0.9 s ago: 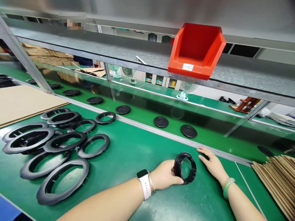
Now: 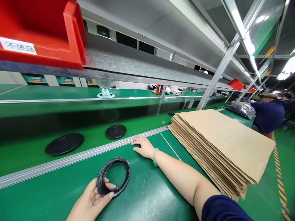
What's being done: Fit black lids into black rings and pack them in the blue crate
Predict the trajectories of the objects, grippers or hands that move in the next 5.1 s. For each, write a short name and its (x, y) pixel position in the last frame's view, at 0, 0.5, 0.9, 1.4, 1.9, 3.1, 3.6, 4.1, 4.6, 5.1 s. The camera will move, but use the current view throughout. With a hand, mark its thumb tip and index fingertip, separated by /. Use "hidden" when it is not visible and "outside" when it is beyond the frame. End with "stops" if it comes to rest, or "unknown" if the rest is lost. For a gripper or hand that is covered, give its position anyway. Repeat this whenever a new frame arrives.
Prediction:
black plastic ring: (114, 177) (114, 177) (115, 177) (116, 178) (116, 177) hidden hidden (108, 173) (102, 172) (110, 176)
round black lid: (171, 114) (171, 114) (171, 114) (171, 114) (171, 114) (171, 114) (160, 124) (139, 141) (129, 162) (128, 160)
right hand: (133, 149)/(130, 145) (133, 149)/(130, 145) (133, 149)/(130, 144) (133, 149)/(130, 145) (133, 149)/(130, 144) (155, 121)/(152, 117) (162, 118)/(165, 118) (141, 140)/(139, 140) (131, 164)/(130, 159) (129, 161)/(129, 161)

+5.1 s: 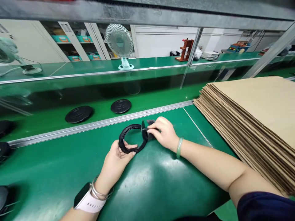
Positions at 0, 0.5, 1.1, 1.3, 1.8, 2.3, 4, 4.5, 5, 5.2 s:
black plastic ring: (133, 139) (139, 142) (139, 144) (138, 144) (139, 144) (137, 143) (136, 104) stops
round black lid: (145, 131) (139, 144) (139, 144) (139, 143) (138, 144) (137, 143) (136, 104) stops
left hand: (136, 150)/(127, 145) (144, 155)/(135, 146) (143, 156)/(134, 147) (144, 156)/(134, 147) (144, 156)/(134, 146) (142, 155)/(131, 143) unknown
right hand: (148, 130)/(149, 130) (141, 147)/(141, 146) (141, 146)/(142, 145) (140, 146)/(142, 145) (143, 146)/(137, 138) (142, 135)/(144, 134) unknown

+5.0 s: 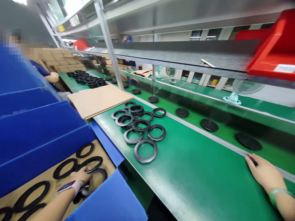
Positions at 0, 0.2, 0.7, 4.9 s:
bunch of black rings: (91, 176) (92, 150) (192, 142) (174, 135)
left hand: (93, 168)/(88, 170) (90, 148)/(88, 149) (184, 142)/(187, 136) (117, 164)/(122, 155)
right hand: (246, 158)/(245, 155) (245, 157)/(245, 155) (246, 156)/(246, 153) (252, 160)/(248, 156)

